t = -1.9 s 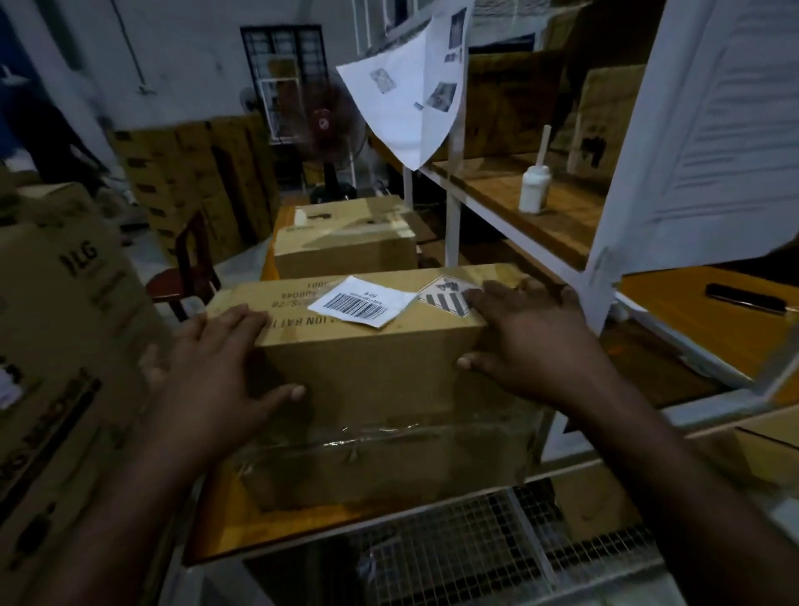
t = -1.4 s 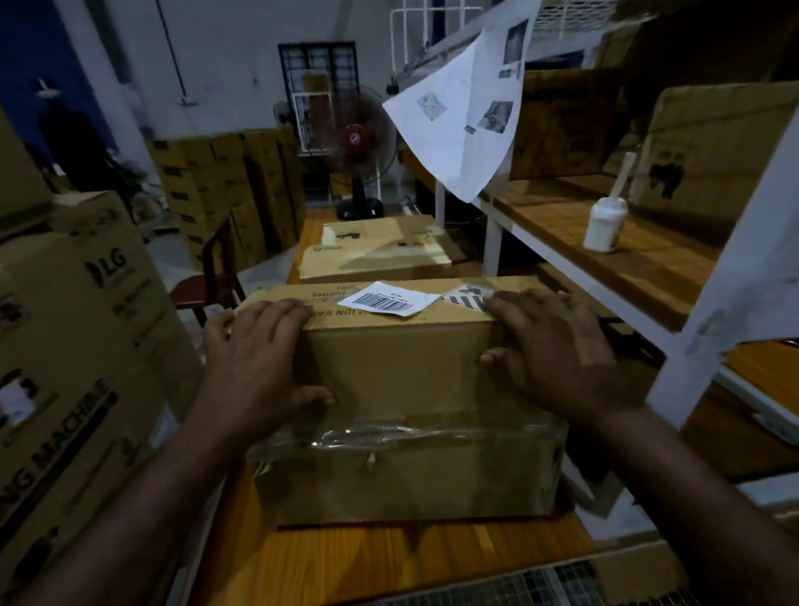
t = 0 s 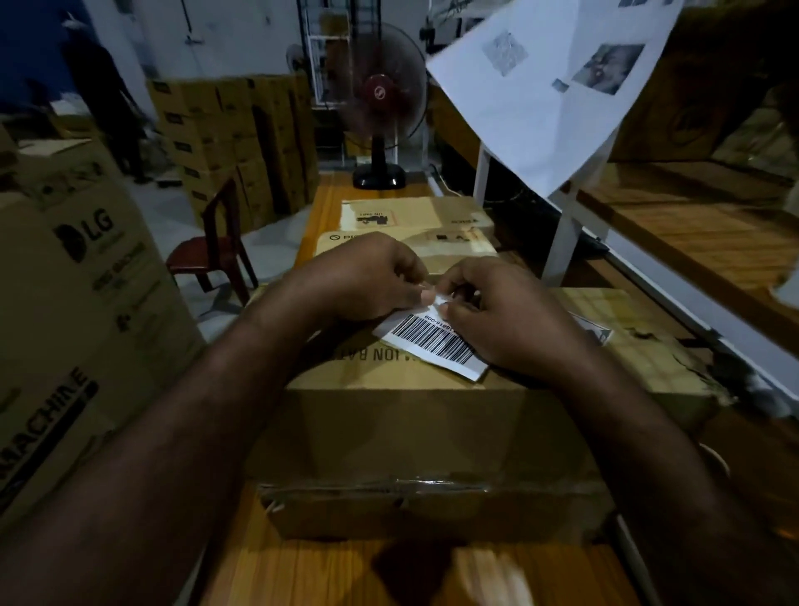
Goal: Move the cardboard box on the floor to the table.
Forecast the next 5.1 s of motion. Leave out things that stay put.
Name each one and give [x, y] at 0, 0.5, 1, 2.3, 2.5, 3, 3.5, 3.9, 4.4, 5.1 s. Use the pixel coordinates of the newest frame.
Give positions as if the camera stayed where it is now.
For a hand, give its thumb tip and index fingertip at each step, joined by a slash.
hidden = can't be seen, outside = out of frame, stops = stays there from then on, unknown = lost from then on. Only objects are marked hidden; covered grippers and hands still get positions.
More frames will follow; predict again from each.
white barcode label 50/9: [433, 337] [433, 331] [437, 327] [444, 327] [446, 326] [443, 325] [440, 324] [435, 324] [433, 320] [399, 265]
left hand: [435, 293]/[437, 285] [430, 279]/[432, 282] [431, 304]/[424, 303] [431, 326]/[438, 309] [428, 326]/[435, 313] [426, 326]/[425, 308] [410, 313]/[414, 292] [409, 310]/[413, 291] [408, 315]/[429, 287] [400, 283]/[425, 259]
right hand: [438, 299]/[433, 290] [440, 296]/[441, 301] [441, 296]/[443, 299] [450, 308]/[457, 292] [456, 333]/[476, 326] [460, 321]/[464, 317] [491, 305]/[483, 283] [436, 357]/[457, 335] [420, 329]/[437, 351] [419, 211]/[405, 240]

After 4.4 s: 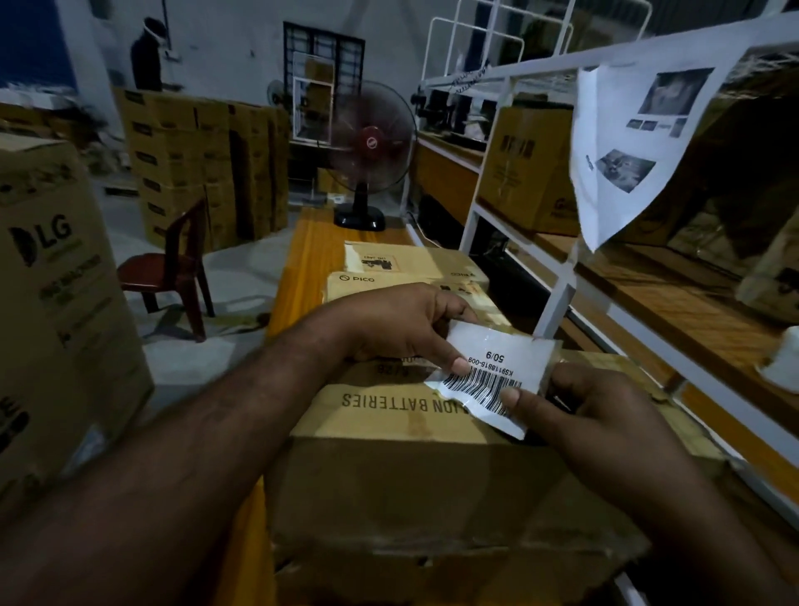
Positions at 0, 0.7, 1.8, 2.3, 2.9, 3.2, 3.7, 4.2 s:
white barcode label 50/9: [493, 377] [461, 322] [429, 279] [419, 274] stops
left hand: [460, 369]/[478, 343] [452, 337]/[471, 316] [415, 291]/[394, 274] [405, 287]/[394, 274] [406, 283]/[392, 267] [403, 281]/[393, 269] [398, 284]/[384, 268] [400, 287]/[385, 270]
right hand: [496, 388]/[503, 409] [510, 281]/[483, 303] [500, 511]/[463, 379] [502, 488]/[477, 371] [441, 457]/[437, 353] outside/[468, 420] [485, 509]/[463, 397] [474, 407]/[454, 413]

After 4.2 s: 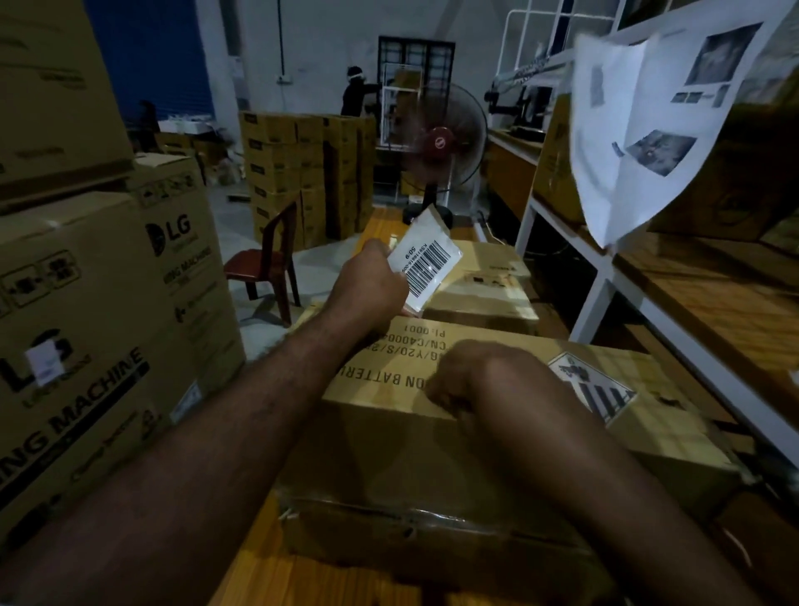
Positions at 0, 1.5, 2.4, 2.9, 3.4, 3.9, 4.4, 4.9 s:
lithium ion batteries cardboard box: [481, 447] [481, 447] [481, 447] [481, 447] [481, 447] [440, 420] [423, 295] [403, 150]
white barcode label 50/9: [424, 260] [423, 261] [423, 259] [433, 263] [358, 230] [320, 247] [164, 5] outside
left hand: [401, 267]/[391, 252] [399, 271]/[389, 257] [399, 266]/[391, 253] [410, 268]/[400, 255] [346, 244]/[340, 228] [307, 265]/[301, 247] [143, 42]/[110, 2] outside
right hand: [445, 378]/[429, 383] [450, 392]/[418, 386] [396, 406]/[416, 350] [379, 360]/[424, 317] [554, 391]/[560, 385] [556, 359]/[610, 324] [579, 180]/[623, 145] [580, 70]/[628, 36]

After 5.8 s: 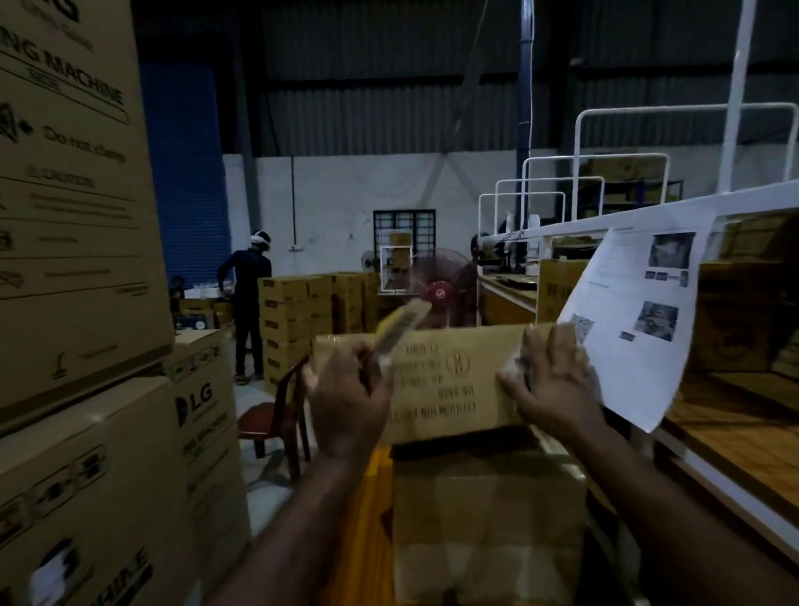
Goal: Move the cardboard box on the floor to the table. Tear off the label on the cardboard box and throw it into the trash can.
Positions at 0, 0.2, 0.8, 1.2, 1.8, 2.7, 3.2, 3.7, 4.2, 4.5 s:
lithium ion batteries cardboard box: [449, 385] [446, 401] stops
white barcode label 50/9: [399, 326] [455, 422] [401, 440] outside hidden hidden hidden hidden hidden hidden
left hand: [377, 359]/[365, 352] [428, 447]/[430, 439] [392, 478]/[387, 464] outside unknown
right hand: [502, 368]/[530, 325] [470, 418]/[493, 374] [435, 474]/[419, 458] outside unknown

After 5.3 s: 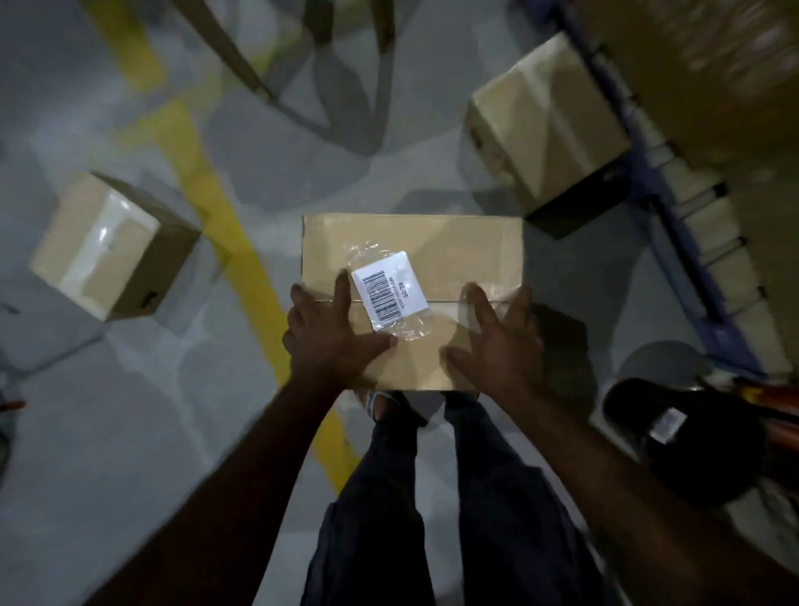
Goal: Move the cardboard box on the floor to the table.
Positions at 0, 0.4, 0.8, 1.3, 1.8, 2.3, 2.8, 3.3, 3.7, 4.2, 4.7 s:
small taped Pico cardboard box: [413, 301] outside hidden hidden hidden hidden hidden hidden hidden hidden hidden
white barcode label 50-39 with clear tape: [390, 290] outside hidden hidden hidden hidden hidden hidden hidden hidden hidden
left hand: [398, 339]/[340, 271] outside unknown
right hand: [443, 349]/[473, 285] outside unknown

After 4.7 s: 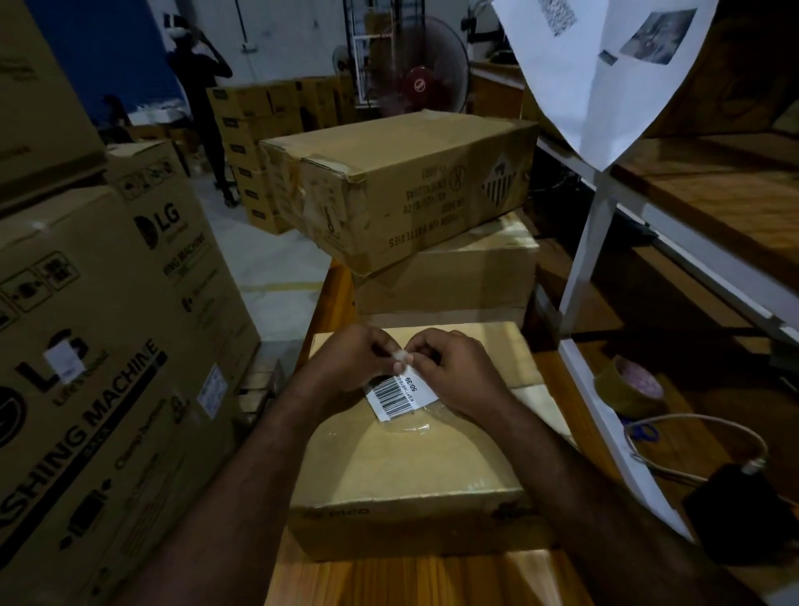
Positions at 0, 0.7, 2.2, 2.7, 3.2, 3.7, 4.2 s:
white barcode label 50-39 with clear tape: [401, 390] [395, 387] [388, 381] [387, 380] [380, 348] [369, 324] [365, 321]
left hand: [406, 363]/[407, 360] [395, 369]/[393, 349] [388, 365]/[388, 351] [386, 363]/[388, 346] [365, 335]/[369, 326] [359, 325]/[361, 329] [353, 324]/[355, 330]
right hand: [408, 355]/[408, 350] [403, 368]/[420, 368] [400, 380]/[417, 386] [399, 376]/[406, 377] [409, 358]/[419, 367] [385, 423]/[412, 389] [348, 482]/[360, 410]

